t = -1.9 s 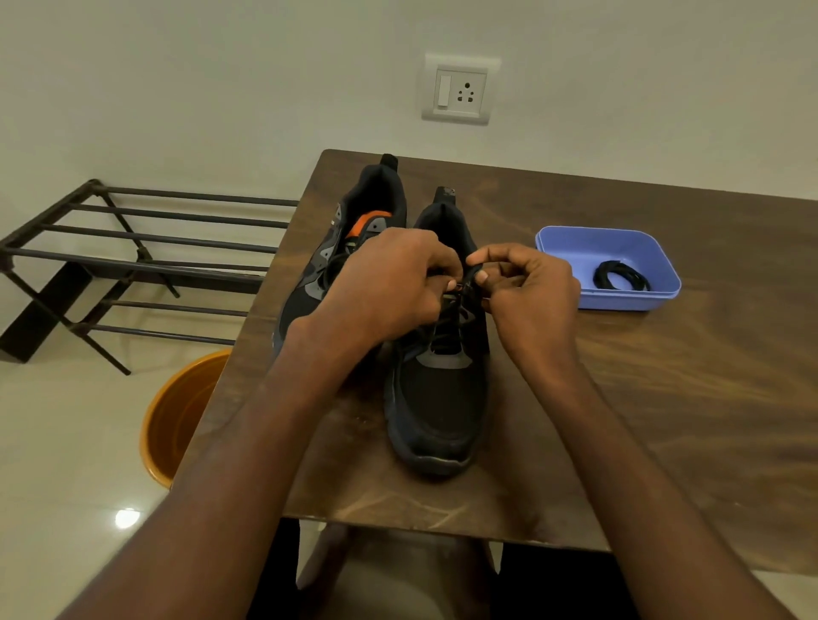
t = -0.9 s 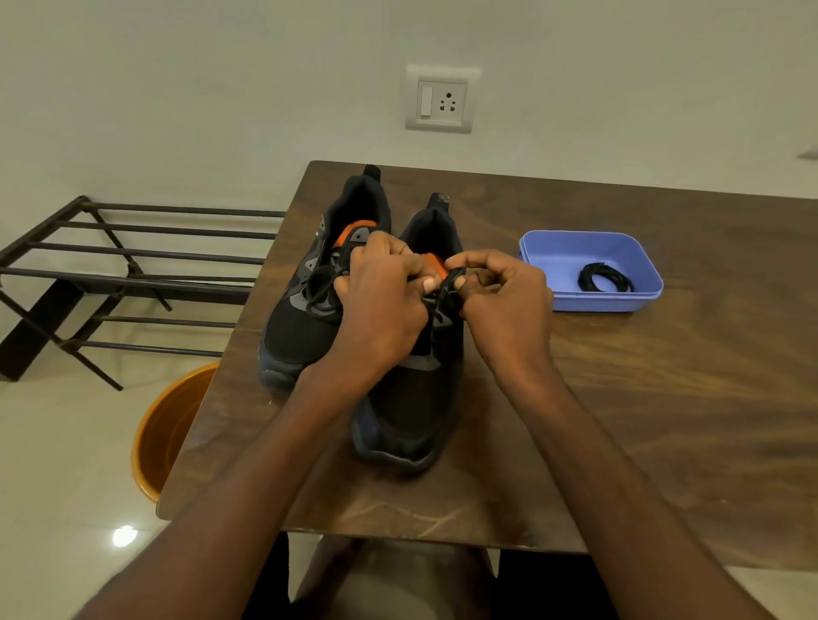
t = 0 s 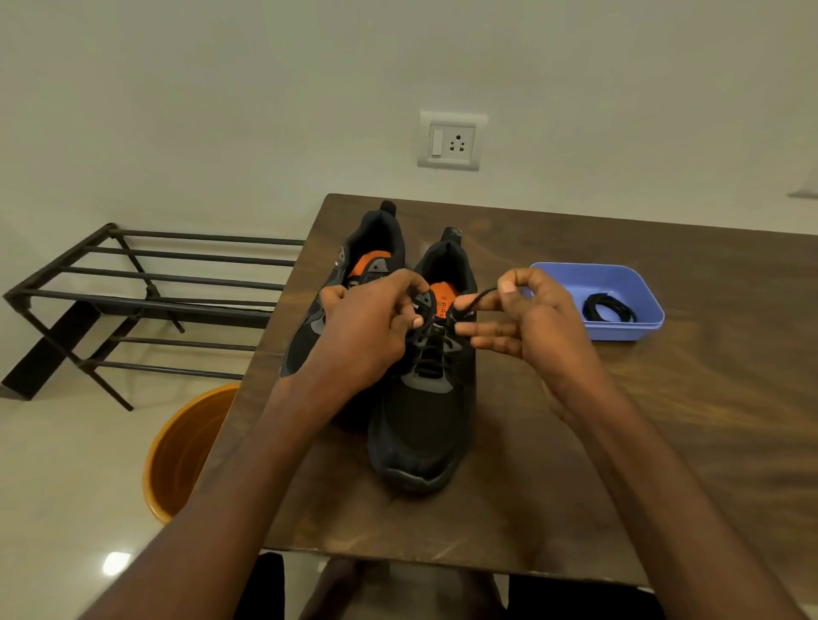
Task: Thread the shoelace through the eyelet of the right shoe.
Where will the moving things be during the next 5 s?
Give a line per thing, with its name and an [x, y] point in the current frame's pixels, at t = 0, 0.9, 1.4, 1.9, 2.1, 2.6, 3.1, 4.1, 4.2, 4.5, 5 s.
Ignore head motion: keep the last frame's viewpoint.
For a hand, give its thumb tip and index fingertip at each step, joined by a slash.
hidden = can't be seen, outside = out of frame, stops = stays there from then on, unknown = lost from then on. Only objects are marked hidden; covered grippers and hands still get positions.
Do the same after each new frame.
left hand: [409, 315]/[427, 286] [402, 310]/[416, 283] [407, 312]/[420, 282] [406, 321]/[437, 291] [406, 316]/[433, 287] [426, 268]/[450, 273] [419, 283]/[419, 279] [405, 306]/[420, 283] [404, 303]/[418, 284] [400, 300]/[416, 283] [400, 293]/[414, 282]
right hand: [507, 282]/[493, 284] [552, 278]/[542, 265] [469, 313]/[466, 315] [460, 325]/[435, 290] [465, 313]/[456, 285] [485, 263]/[483, 244] [434, 296]/[429, 281] [434, 296]/[432, 285] [434, 296]/[432, 284] [439, 292]/[436, 277] [432, 296]/[426, 285]

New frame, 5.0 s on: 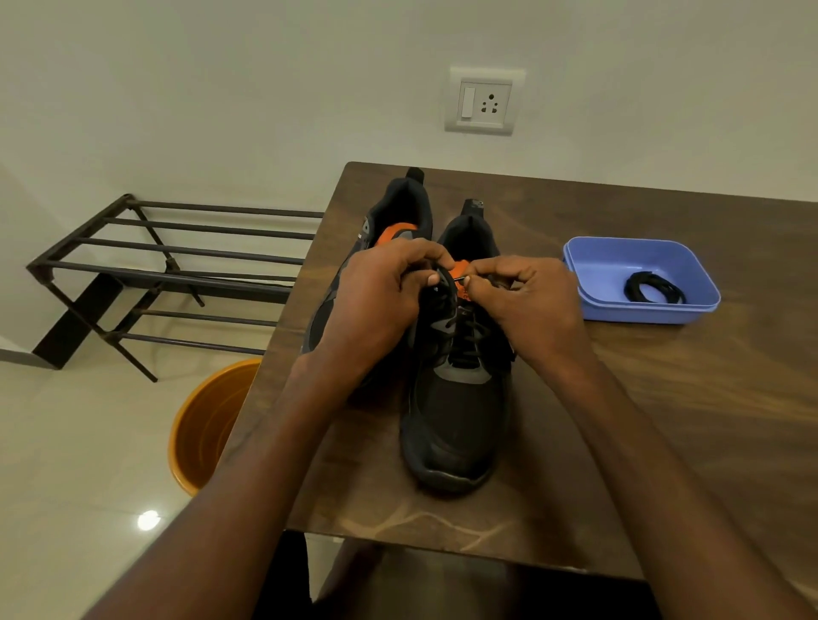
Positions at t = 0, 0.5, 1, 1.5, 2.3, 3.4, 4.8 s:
black shoelace: [463, 320] [463, 320] [463, 296] [460, 295] [431, 281] [471, 315] [471, 314]
left hand: [430, 270]/[447, 257] [441, 280]/[437, 279] [445, 285]/[437, 276] [441, 286]/[439, 275] [414, 265]/[415, 261] [483, 234]/[475, 202] [475, 275]/[479, 262]
right hand: [466, 274]/[460, 261] [465, 277]/[457, 261] [452, 303]/[462, 262] [450, 305]/[462, 267] [440, 302]/[456, 301] [506, 263]/[493, 265] [503, 295]/[475, 269]

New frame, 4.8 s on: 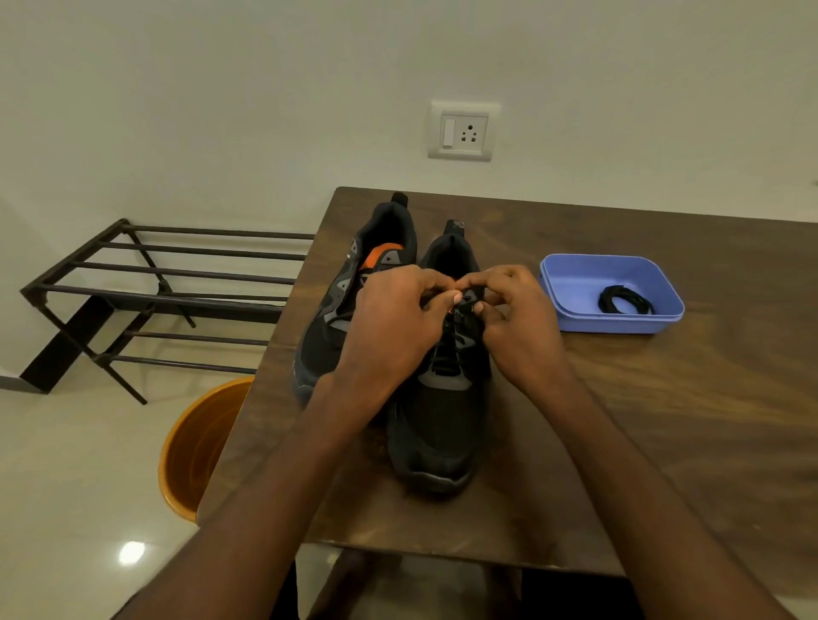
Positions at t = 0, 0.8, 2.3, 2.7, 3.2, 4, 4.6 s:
left hand: [454, 289]/[458, 278] [449, 286]/[462, 288] [425, 288]/[440, 277] [423, 287]/[437, 269] [412, 287]/[421, 286] [418, 294]/[419, 301] [425, 296]/[422, 299]
right hand: [483, 308]/[455, 284] [486, 303]/[472, 288] [473, 299]/[478, 297] [555, 273]/[573, 241] [559, 283]/[572, 258] [506, 287]/[506, 296] [494, 291]/[492, 294]

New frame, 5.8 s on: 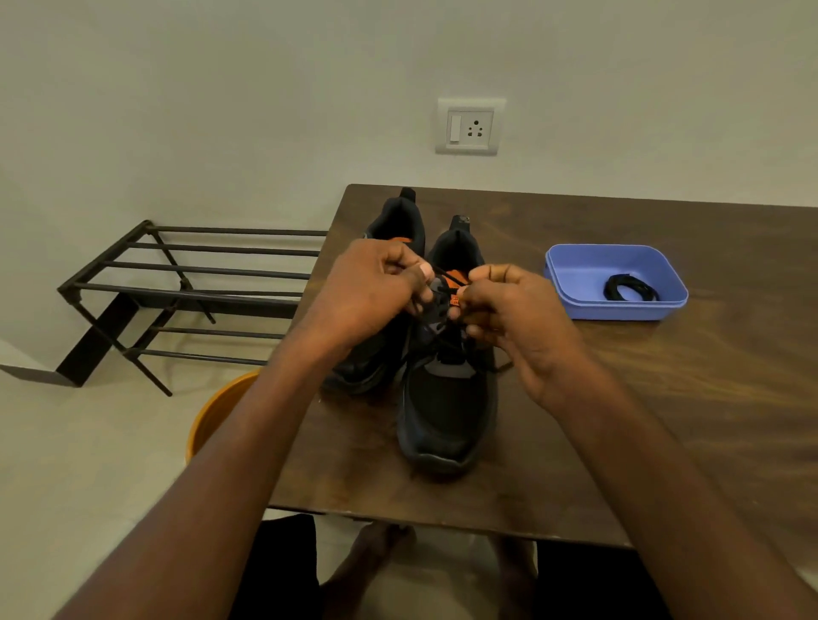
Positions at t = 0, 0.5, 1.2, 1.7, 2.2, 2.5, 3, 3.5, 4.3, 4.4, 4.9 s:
black shoelace: [446, 313] [459, 298] [453, 310] [453, 299] [457, 308] [455, 308] [459, 303] [456, 306] [458, 299] [459, 303] [459, 310]
left hand: [425, 266]/[428, 281] [471, 278]/[474, 270] [449, 244]/[456, 254] [405, 251]/[412, 261] [441, 284]/[440, 278] [409, 277]/[420, 283] [422, 248]/[421, 261] [430, 256]/[455, 251] [444, 269]/[446, 274] [451, 274]/[448, 274] [447, 282]/[447, 288]
right hand: [464, 293]/[467, 281] [502, 234]/[484, 220] [473, 247]/[473, 258] [565, 236]/[548, 270] [456, 302]/[480, 284] [490, 282]/[480, 276] [490, 257]/[483, 274] [480, 259]/[459, 264] [474, 247]/[460, 269] [472, 256]/[464, 270] [466, 265]/[459, 279]

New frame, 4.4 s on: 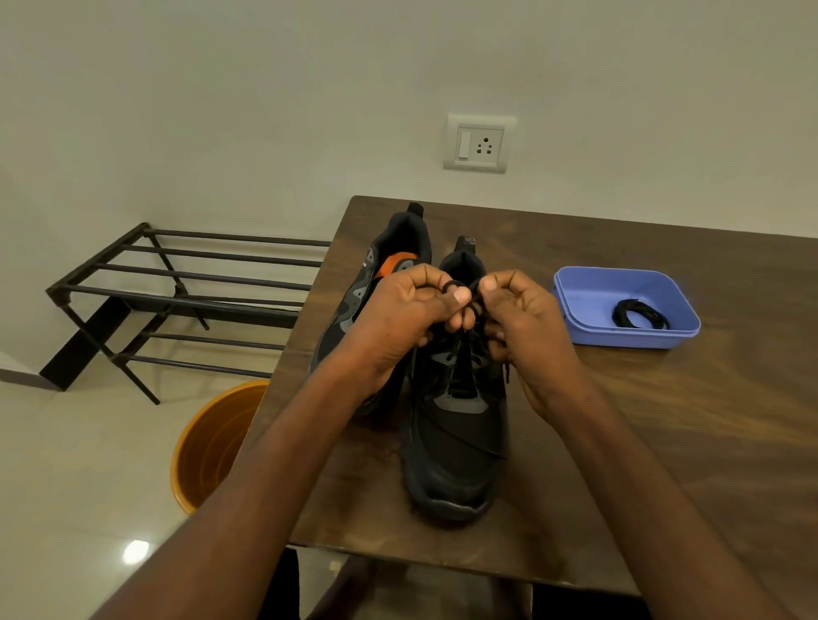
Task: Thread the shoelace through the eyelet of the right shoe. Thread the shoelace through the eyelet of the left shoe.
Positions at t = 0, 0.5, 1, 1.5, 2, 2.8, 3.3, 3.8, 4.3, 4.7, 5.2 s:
black sneaker with orange tongue: [459, 384] [459, 384] [459, 384] [459, 384] [459, 384] [459, 354] [470, 342] [473, 332] stops
black sneaker with orange tongue: [359, 297] [359, 297] [359, 297] [359, 297] [359, 297] [373, 325] [393, 326] [395, 336] stops
black shoelace: [467, 325] [468, 333] [458, 329] [464, 316] [463, 326] [469, 302] stops
black shoelace: [640, 314] [640, 314] [640, 314] [640, 314] [640, 314] [640, 314] [640, 314] [636, 315] [620, 313] [624, 261] [531, 317]
left hand: [462, 296]/[458, 295] [457, 305]/[458, 311] [458, 301]/[450, 299] [433, 285]/[433, 293] [398, 288]/[400, 292] [401, 386]/[329, 326] [423, 363]/[371, 309] [623, 322]/[607, 273] [594, 336]/[592, 332] [580, 290]/[587, 276] [345, 280]/[377, 284]
right hand: [485, 278]/[475, 292] [477, 287]/[470, 301] [464, 280]/[467, 303] [529, 309]/[531, 312] [554, 364]/[556, 346] [426, 386]/[481, 318] [464, 355]/[505, 306] [668, 307]/[659, 306] [639, 305]/[638, 307] [663, 250]/[657, 241] [578, 311]/[571, 299]

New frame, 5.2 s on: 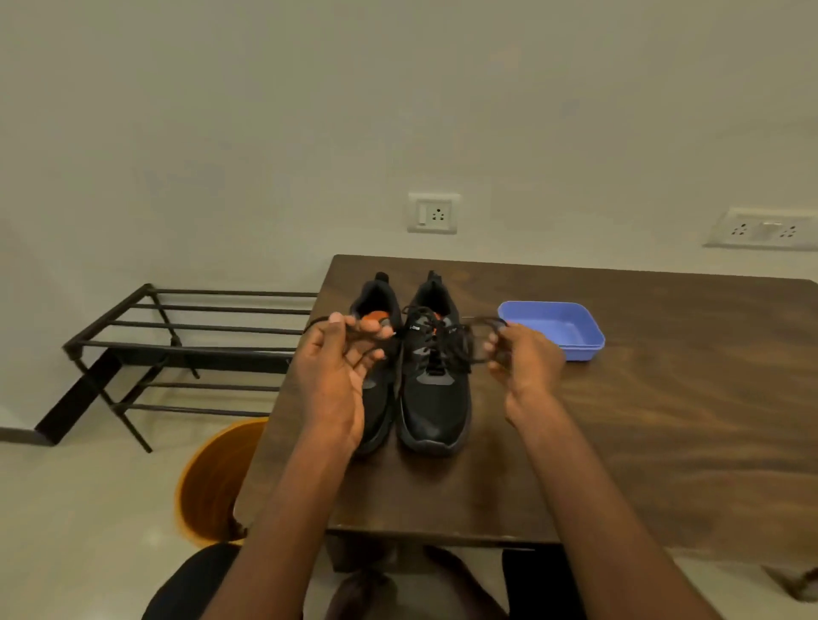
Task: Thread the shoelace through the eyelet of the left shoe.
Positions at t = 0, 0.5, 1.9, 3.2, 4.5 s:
black sneaker with orange tongue: [377, 363] [377, 363] [367, 361] [369, 364] [355, 365]
black shoelace: [470, 340] [410, 360] [490, 393] [486, 395] [483, 394]
left hand: [337, 318]/[359, 320] [346, 316]/[361, 312] [371, 383]/[365, 365] [373, 380]/[373, 374] [318, 327]/[328, 325]
right hand: [501, 334]/[497, 326] [441, 357]/[433, 356] [394, 368]/[390, 361] [382, 380]/[377, 348] [354, 390]/[364, 347]

